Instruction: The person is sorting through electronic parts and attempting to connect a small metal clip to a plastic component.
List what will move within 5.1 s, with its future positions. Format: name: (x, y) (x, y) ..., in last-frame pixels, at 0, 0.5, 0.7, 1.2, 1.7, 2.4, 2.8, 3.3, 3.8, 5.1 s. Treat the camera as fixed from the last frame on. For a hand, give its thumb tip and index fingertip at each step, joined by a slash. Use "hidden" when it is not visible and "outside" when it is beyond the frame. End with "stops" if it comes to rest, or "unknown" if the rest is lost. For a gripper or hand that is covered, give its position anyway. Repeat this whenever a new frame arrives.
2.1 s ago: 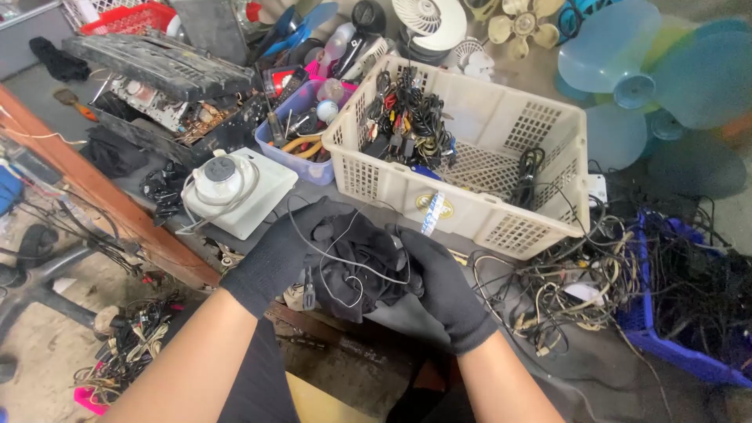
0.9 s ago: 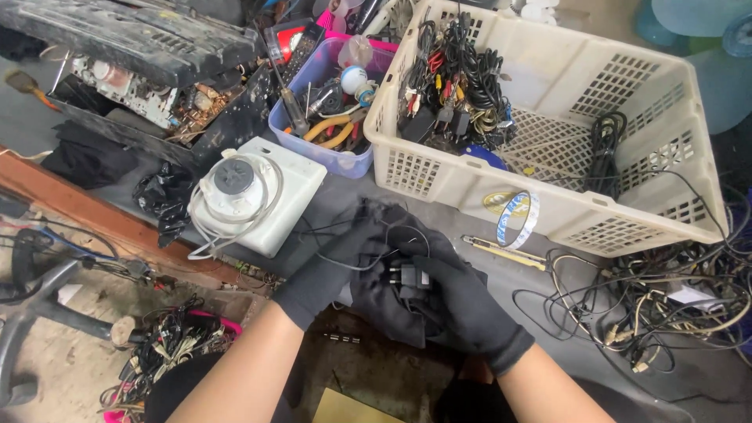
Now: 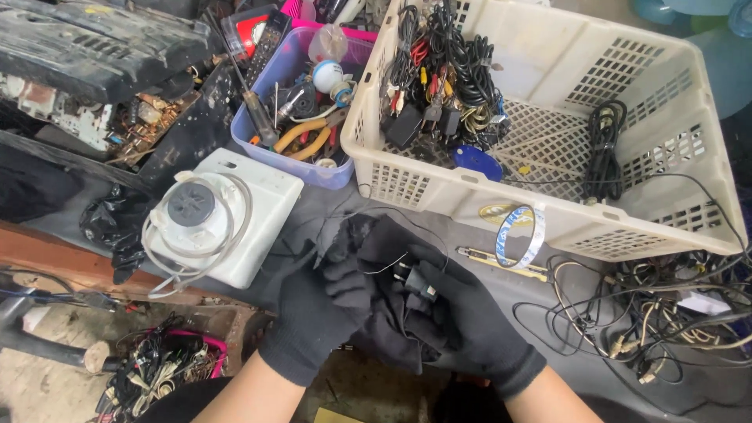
black cleaning cloth: (390, 288) (391, 293) (387, 272) (396, 320) (403, 296) (435, 292) (438, 280) (437, 278) (437, 286) (424, 291)
black power adapter with thin cable: (421, 283) (426, 284) (424, 277) (406, 280) (364, 252) (380, 279) (375, 282) (365, 283) (361, 284) (369, 290)
left hand: (317, 243)/(333, 248) (361, 247)/(416, 270) (421, 279)/(422, 256) (405, 292)/(410, 255) (369, 247)/(365, 254) (365, 271)/(369, 246) (370, 297)/(386, 246) (364, 296)/(380, 265) (370, 295)/(379, 267) (375, 305)/(380, 284)
right hand: (423, 265)/(410, 248) (422, 271)/(417, 239) (416, 278)/(425, 241) (410, 290)/(413, 251) (395, 302)/(390, 292) (471, 264)/(470, 252) (387, 308)/(381, 274) (378, 306)/(381, 268) (387, 323)/(382, 280) (426, 304)/(421, 318)

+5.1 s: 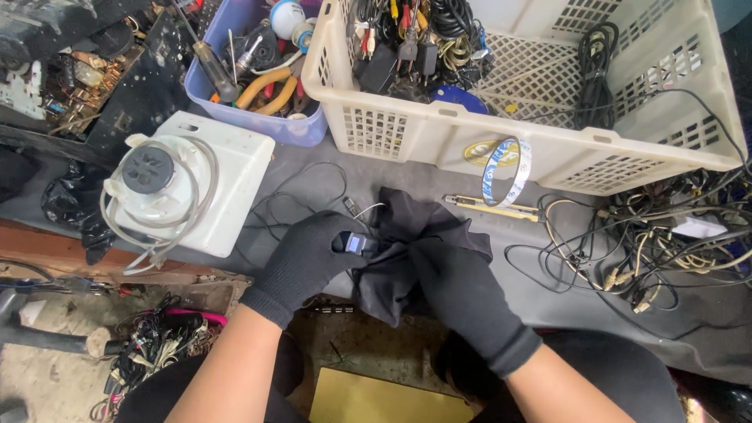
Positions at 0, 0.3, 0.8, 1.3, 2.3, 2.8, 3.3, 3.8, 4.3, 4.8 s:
black cleaning cloth: (411, 241) (408, 242) (403, 239) (424, 230) (428, 237) (434, 239) stops
black power adapter with thin cable: (354, 244) (353, 243) (349, 239) (352, 244) (352, 244) (355, 243) (359, 239) (358, 246) (362, 251) (374, 260)
left hand: (362, 259)/(365, 238) (361, 257)/(362, 238) (351, 251)/(352, 243) (361, 257)/(375, 221) (353, 253)/(377, 234) (353, 257)/(371, 240) (373, 247)/(376, 219) (352, 255)/(372, 254) (353, 260)/(382, 252) (376, 276)/(380, 256)
right hand: (413, 253)/(410, 269) (406, 250)/(400, 253) (428, 224)/(412, 224) (401, 266)/(374, 229) (386, 272)/(366, 239) (391, 268)/(369, 229) (384, 266)/(369, 221) (381, 271)/(362, 231) (390, 279)/(373, 236) (390, 282)/(377, 220)

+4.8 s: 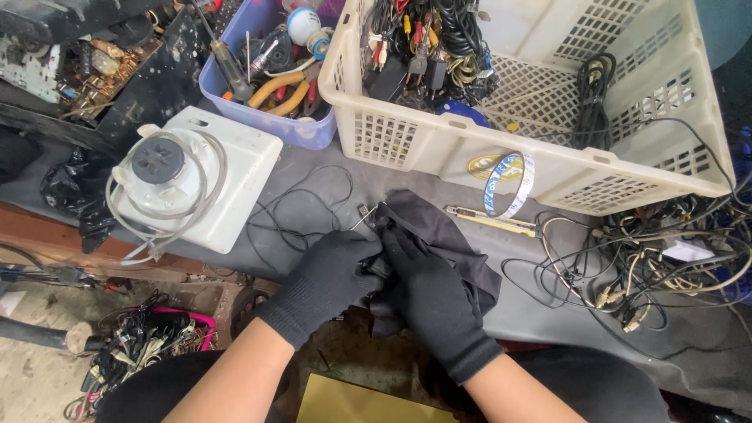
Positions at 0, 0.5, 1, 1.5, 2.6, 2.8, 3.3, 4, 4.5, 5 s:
black cleaning cloth: (437, 247) (438, 251) (440, 250) (426, 265) (410, 256) (407, 253) (426, 272) (414, 260) (383, 255) (379, 245)
black power adapter with thin cable: (374, 264) (366, 258) (367, 256) (375, 247) hidden hidden hidden (370, 241) (361, 247) (361, 245)
left hand: (375, 280)/(380, 261) (362, 262)/(360, 266) (361, 268)/(357, 264) (373, 266)/(367, 234) (389, 187)/(395, 199) (386, 180)/(395, 190) (371, 196)/(372, 193) (384, 258)/(358, 247) (366, 256)/(356, 257) (368, 256)/(362, 209)
right hand: (389, 286)/(380, 224) (388, 291)/(366, 254) (404, 295)/(374, 252) (429, 264)/(394, 229) (411, 252)/(406, 265) (406, 250)/(407, 273) (469, 227)/(419, 217) (437, 272)/(422, 232) (389, 287)/(373, 232) (385, 286)/(376, 229)

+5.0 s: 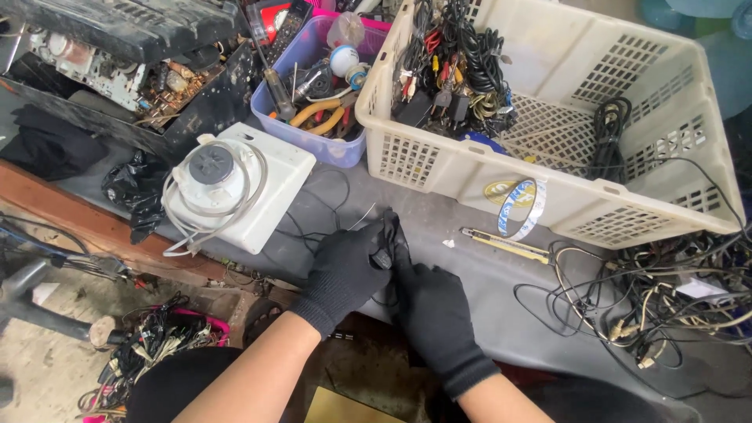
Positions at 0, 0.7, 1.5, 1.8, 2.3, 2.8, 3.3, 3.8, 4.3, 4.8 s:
black cleaning cloth: (397, 258) (398, 262) (399, 286) (400, 296) (415, 307) (420, 290) (402, 271) (393, 270) (406, 265) (428, 291)
black power adapter with thin cable: (381, 257) (379, 257) (380, 258) (378, 260) (398, 255) (397, 255) (390, 254) (382, 257) (392, 246) (396, 245)
left hand: (386, 268)/(383, 224) (386, 269)/(389, 220) (378, 274)/(387, 242) (383, 273)/(370, 261) (404, 261)/(383, 261) (397, 235)/(372, 255) (392, 277)/(396, 230) (375, 276)/(398, 241) (380, 261)/(399, 227) (374, 253)/(401, 222)
right hand: (400, 299)/(395, 243) (400, 266)/(382, 241) (397, 278)/(381, 241) (400, 283)/(389, 240) (417, 252)/(397, 244) (441, 235)/(423, 227) (397, 279)/(389, 242) (393, 296)/(384, 256) (413, 302)/(392, 255) (445, 272)/(439, 241)

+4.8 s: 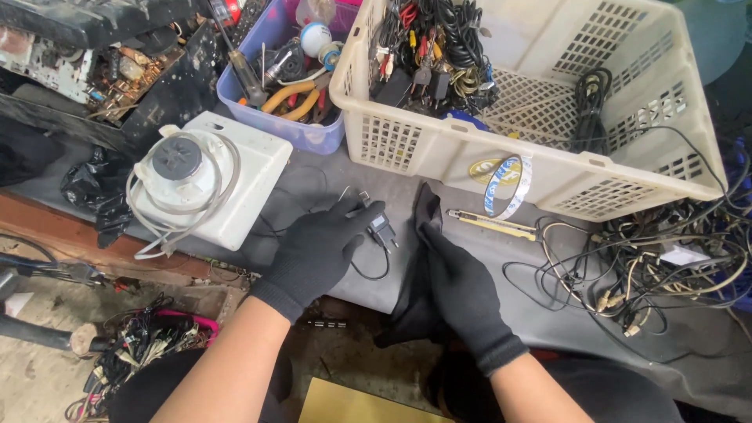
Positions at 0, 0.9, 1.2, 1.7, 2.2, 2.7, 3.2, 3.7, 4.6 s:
black cleaning cloth: (417, 276) (411, 276) (408, 267) (408, 267) (410, 273) (430, 276) (413, 269) (418, 284) (422, 292)
black power adapter with thin cable: (382, 231) (388, 243) (385, 237) (387, 238) (387, 238) (396, 254) (390, 252) (396, 247) (396, 241)
left hand: (360, 241)/(386, 208) (394, 247)/(394, 230) (392, 248)/(387, 228) (397, 247)/(389, 230) (393, 249)/(391, 231) (387, 255)/(403, 239) (397, 266)/(390, 240) (398, 259)/(400, 234) (404, 252)/(405, 222)
right hand: (434, 257)/(426, 225) (412, 257)/(407, 233) (400, 243)/(399, 230) (404, 236)/(403, 231) (404, 234)/(403, 229) (444, 221)/(439, 224) (418, 264)/(411, 257) (418, 245)/(412, 252) (413, 225)/(410, 229)

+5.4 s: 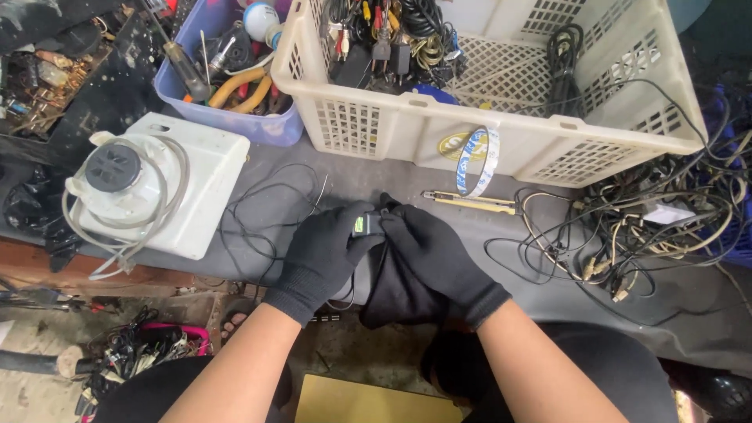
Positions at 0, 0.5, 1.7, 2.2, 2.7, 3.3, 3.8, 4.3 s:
black cleaning cloth: (397, 288) (388, 269) (386, 274) (387, 273) (382, 280) (372, 282) (396, 253) (377, 257)
black power adapter with thin cable: (368, 226) (368, 214) (371, 219) (369, 213) (366, 205) (368, 213) (371, 206) (357, 217)
left hand: (378, 238)/(371, 204) (383, 226)/(366, 193) (381, 230)/(370, 202) (376, 228)/(367, 174) (365, 205)/(361, 190) (358, 221)/(364, 202) (355, 212)/(370, 203) (351, 208)/(355, 222)
right hand: (383, 217)/(383, 220) (392, 207)/(384, 214) (403, 214)/(397, 234) (402, 207)/(387, 208) (374, 223)/(365, 228) (373, 240)/(361, 237) (423, 187)/(404, 191) (373, 232)/(377, 245)

